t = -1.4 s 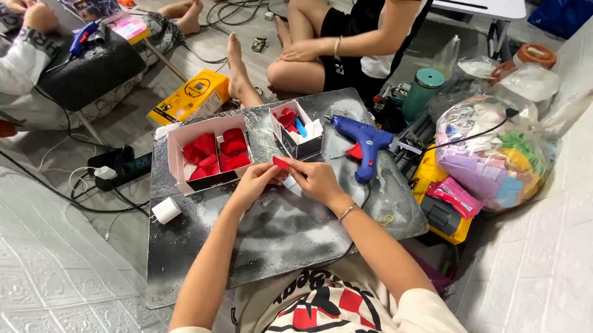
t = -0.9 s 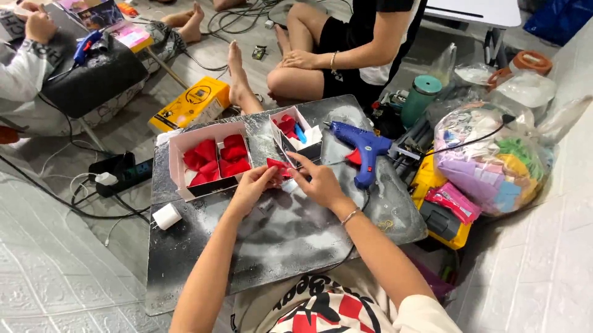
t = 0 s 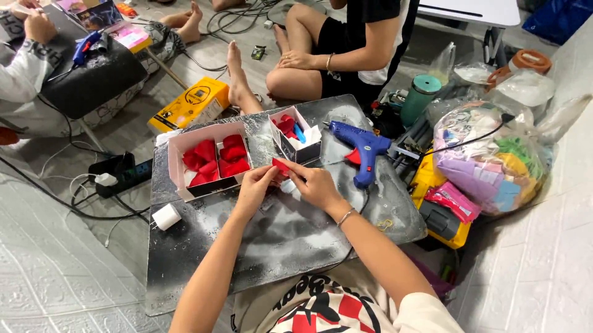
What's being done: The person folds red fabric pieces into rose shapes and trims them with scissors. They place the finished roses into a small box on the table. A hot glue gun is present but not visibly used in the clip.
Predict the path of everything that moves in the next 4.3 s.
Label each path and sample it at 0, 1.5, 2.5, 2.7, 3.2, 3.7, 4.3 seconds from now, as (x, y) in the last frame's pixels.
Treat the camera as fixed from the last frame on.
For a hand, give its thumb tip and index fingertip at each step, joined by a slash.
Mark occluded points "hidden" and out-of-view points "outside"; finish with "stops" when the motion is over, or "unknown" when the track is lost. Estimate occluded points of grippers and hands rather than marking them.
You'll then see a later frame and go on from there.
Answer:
right hand: (289, 173)/(278, 160) (293, 173)/(288, 152) (295, 169)/(290, 149) (289, 177)/(284, 153) (287, 179)/(282, 156) (288, 179)/(280, 159) (288, 179)/(279, 164)

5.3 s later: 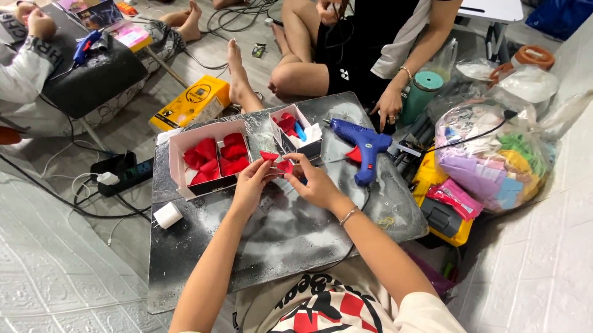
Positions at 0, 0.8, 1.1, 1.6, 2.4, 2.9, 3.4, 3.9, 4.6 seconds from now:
red fabric petal: (269, 156) (275, 161) (285, 166) (283, 163) (285, 171) (280, 164) (277, 164) (284, 172) (278, 167)
blue-handled scissors: (293, 160) (292, 161) hidden hidden hidden (303, 174) (291, 160) (301, 177) (293, 162)
left hand: (270, 161)/(274, 157) (273, 162)/(276, 162) (280, 169)/(286, 168) (277, 164)/(285, 167) (282, 172)/(286, 170) (282, 168)/(286, 166) (276, 167)/(279, 166) (283, 174)/(287, 172) (276, 171)/(280, 169)
right hand: (286, 177)/(284, 159) (289, 174)/(285, 149) (290, 175)/(282, 158) (293, 165)/(287, 160) (291, 179)/(280, 166) (291, 169)/(283, 161) (294, 163)/(287, 150) (290, 178)/(281, 167) (294, 170)/(292, 151)

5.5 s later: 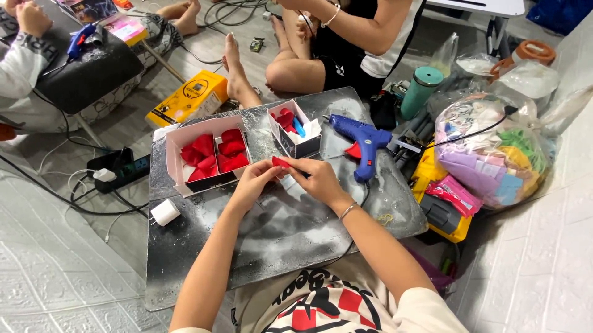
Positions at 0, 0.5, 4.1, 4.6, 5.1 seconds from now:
red fabric petal: (280, 163) (274, 161) (278, 174) (280, 180) (284, 167)
blue-handled scissors: (300, 172) (290, 159) (293, 170) (298, 178) (301, 168)
right hand: (285, 167)/(278, 158) (286, 168)/(285, 146) (283, 174)/(271, 165) (289, 182)/(276, 174) (286, 170)/(277, 163)

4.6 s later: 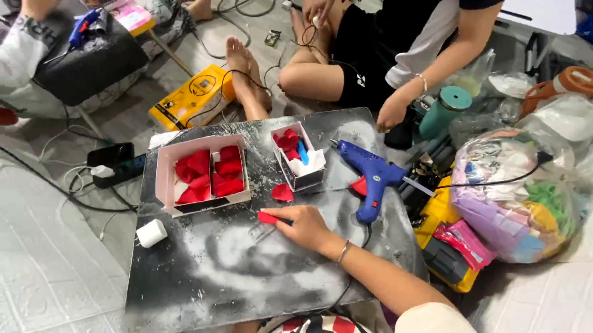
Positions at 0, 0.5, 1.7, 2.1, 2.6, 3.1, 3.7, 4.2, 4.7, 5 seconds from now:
red fabric petal: (268, 217) (272, 205) (253, 199) (257, 205) (257, 211) (258, 217) (267, 226) (267, 226) (259, 227) (258, 228)
blue-handled scissors: (285, 221) (290, 211) hidden hidden hidden (277, 227) (312, 252) (312, 252) (289, 230) (289, 227)
right hand: (277, 221)/(263, 211) (273, 211)/(266, 201) (282, 209)/(280, 189) (271, 230)/(265, 207) (268, 220)/(262, 205) (270, 228)/(267, 216) unknown

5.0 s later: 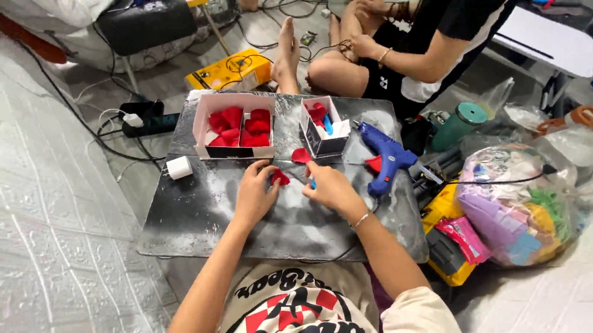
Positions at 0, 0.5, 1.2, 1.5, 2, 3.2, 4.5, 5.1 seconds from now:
red fabric petal: (280, 178) (268, 176) (270, 193) (277, 196) (274, 197) (263, 196) (250, 189) (256, 190)
blue-handled scissors: (309, 182) (287, 178) (296, 195) (297, 196) hidden (294, 201) (291, 191) (288, 199)
left hand: (278, 181)/(276, 171) (267, 181)/(257, 166) (268, 195)/(253, 174) (270, 197)/(265, 183) (271, 194)/(277, 193) (262, 198)/(265, 197) (252, 194)/(252, 192) (256, 194)/(259, 188)
right hand: (307, 188)/(310, 178) (292, 178)/(291, 178) (281, 200)/(268, 180) (282, 197)/(267, 187) (280, 192)/(268, 183) (275, 195)/(265, 185) (276, 192)/(267, 176) (274, 202)/(264, 177)

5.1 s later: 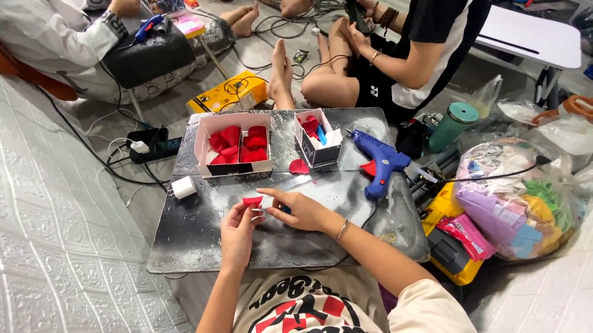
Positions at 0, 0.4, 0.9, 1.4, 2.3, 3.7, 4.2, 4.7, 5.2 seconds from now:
red fabric petal: (252, 201) (261, 206) (261, 206) (263, 207) stops
left hand: (252, 205)/(255, 199) (256, 208)/(261, 202) (257, 208)/(261, 202) (258, 209)/(264, 204) (259, 209)/(264, 206) stops
right hand: (269, 210)/(258, 187) (270, 209)/(257, 193) (270, 211)/(257, 197) (271, 209)/(256, 198) (271, 205)/(260, 201) (270, 214)/(257, 195) (270, 214)/(258, 199) (273, 210)/(260, 196) (272, 213)/(260, 204)

